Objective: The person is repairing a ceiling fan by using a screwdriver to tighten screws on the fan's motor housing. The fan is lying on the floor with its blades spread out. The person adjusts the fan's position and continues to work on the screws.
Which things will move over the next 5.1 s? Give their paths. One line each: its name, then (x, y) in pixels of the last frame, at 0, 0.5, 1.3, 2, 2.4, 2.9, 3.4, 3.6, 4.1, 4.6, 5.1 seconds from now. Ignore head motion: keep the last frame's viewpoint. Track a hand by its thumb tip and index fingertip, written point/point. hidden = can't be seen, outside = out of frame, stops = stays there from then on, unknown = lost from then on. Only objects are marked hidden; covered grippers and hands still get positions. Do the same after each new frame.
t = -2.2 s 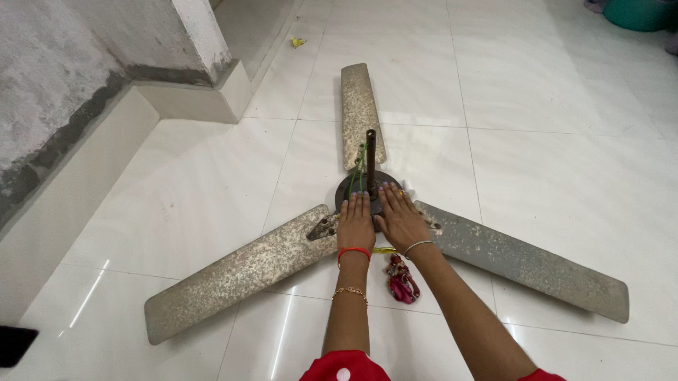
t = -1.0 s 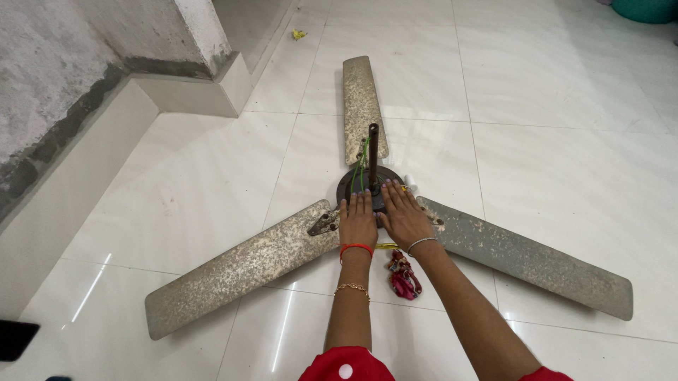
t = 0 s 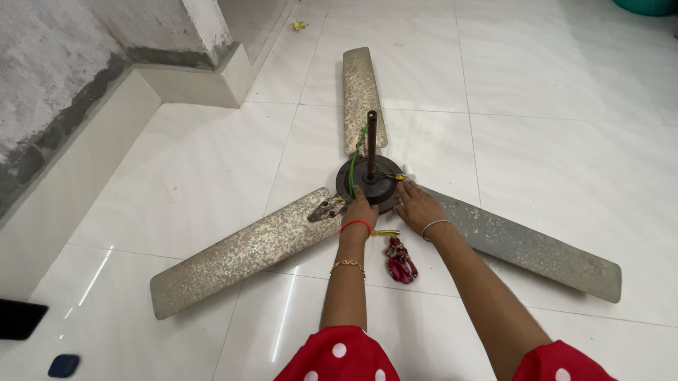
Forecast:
three-blade ceiling fan: (371, 182) (371, 182) (368, 171) (369, 158) (366, 159) stops
yellow screwdriver: (385, 233) (394, 221) (428, 203) (407, 170) (407, 172) (404, 171) stops
left hand: (376, 205)/(353, 185) (380, 220)/(382, 214) (391, 221)/(394, 204) (383, 224)/(395, 201) stops
right hand: (395, 206)/(400, 182) (405, 233)/(402, 218) (434, 200)/(435, 197) (408, 170)/(410, 163) (409, 170)/(409, 161) (398, 176)/(404, 166) (401, 178)/(398, 157) (398, 172)/(391, 150) (399, 169)/(403, 160) (408, 167)/(409, 158) (402, 167)/(403, 157)

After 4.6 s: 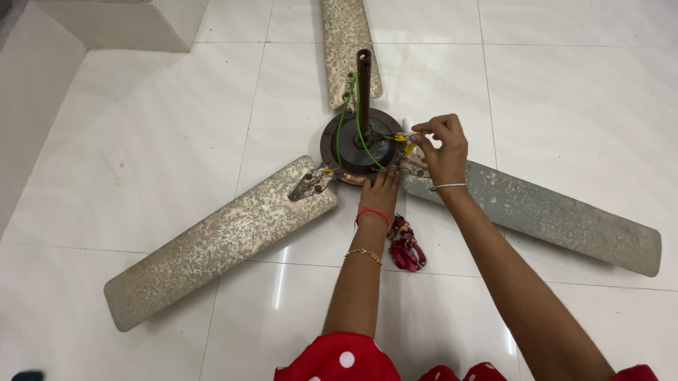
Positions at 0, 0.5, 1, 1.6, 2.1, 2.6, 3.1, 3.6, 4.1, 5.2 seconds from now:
right hand: (414, 136)/(416, 125) (407, 138)/(408, 124) (406, 136)/(404, 123) (408, 138)/(402, 123) (403, 139)/(398, 122) (403, 143)/(403, 126) (404, 141)/(401, 129) (407, 140)/(405, 129) (406, 134)/(401, 121) (403, 142)/(402, 128)

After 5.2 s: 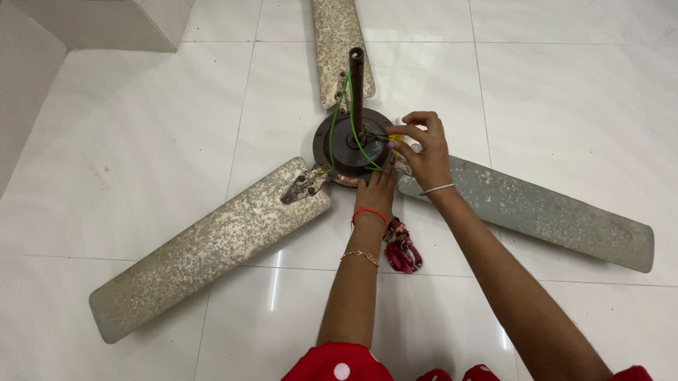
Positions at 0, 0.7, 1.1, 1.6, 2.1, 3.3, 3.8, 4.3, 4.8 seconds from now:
yellow screwdriver: (393, 144) (397, 143) (401, 143) (402, 144) (398, 144) (399, 148) (454, 194) (449, 183) (440, 194)
left hand: (383, 204)/(392, 170) (381, 203)/(390, 170) (382, 202)/(391, 172) (382, 204)/(390, 173) (381, 204)/(390, 173) (382, 204)/(390, 173) (380, 200)/(391, 174) (380, 202)/(390, 176) (407, 210)/(414, 200)
right hand: (395, 143)/(393, 128) (403, 138)/(396, 120) (403, 138)/(398, 121) (408, 138)/(401, 122) (400, 140)/(398, 125) (398, 143)/(400, 131) (399, 163)/(398, 157) (399, 162)/(394, 157) (436, 192)/(433, 186)

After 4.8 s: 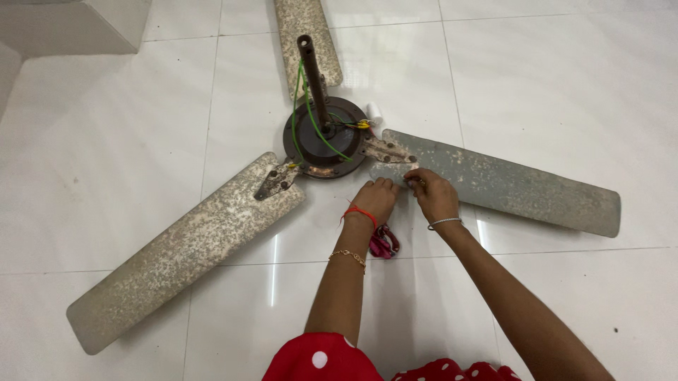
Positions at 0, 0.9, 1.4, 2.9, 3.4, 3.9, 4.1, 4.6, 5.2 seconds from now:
yellow screwdriver: (415, 182) (443, 211) (443, 173) (397, 137) (379, 139) (376, 136) (375, 133) (371, 135) (359, 140)
small dark screw: (405, 184) (432, 211) (408, 213) stops
left hand: (386, 201)/(392, 190) (407, 221)/(416, 209) (379, 194)/(389, 172) (361, 190)/(366, 161) (363, 191)/(367, 164) (365, 188)/(369, 162) (364, 192)/(368, 164) stops
right hand: (411, 180)/(407, 175) (436, 215)/(436, 210) (433, 172)/(430, 162) (398, 135)/(383, 124) (385, 124)/(382, 116) (380, 129)/(371, 113) (379, 128)/(371, 115) (379, 127)/(363, 118) (354, 137)/(334, 114)

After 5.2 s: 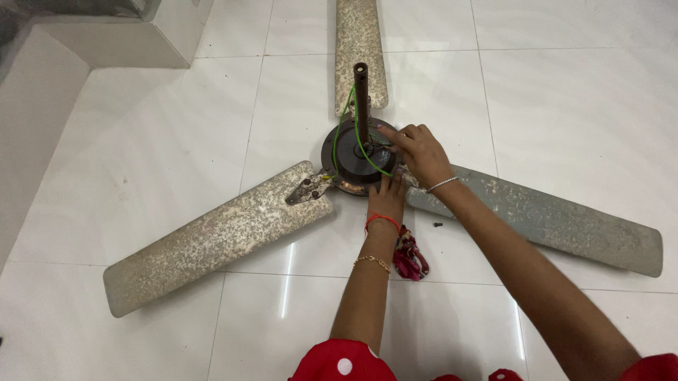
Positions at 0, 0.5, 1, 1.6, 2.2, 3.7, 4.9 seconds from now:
yellow screwdriver: (400, 151) (410, 147) (412, 144) (413, 148) (411, 149) (404, 145) (409, 152)
right hand: (396, 148)/(379, 125) (416, 139)/(412, 131) (415, 138)/(410, 134) (411, 147)/(410, 133) (409, 145)/(401, 126) (402, 149)/(399, 132) (413, 143)/(409, 133)

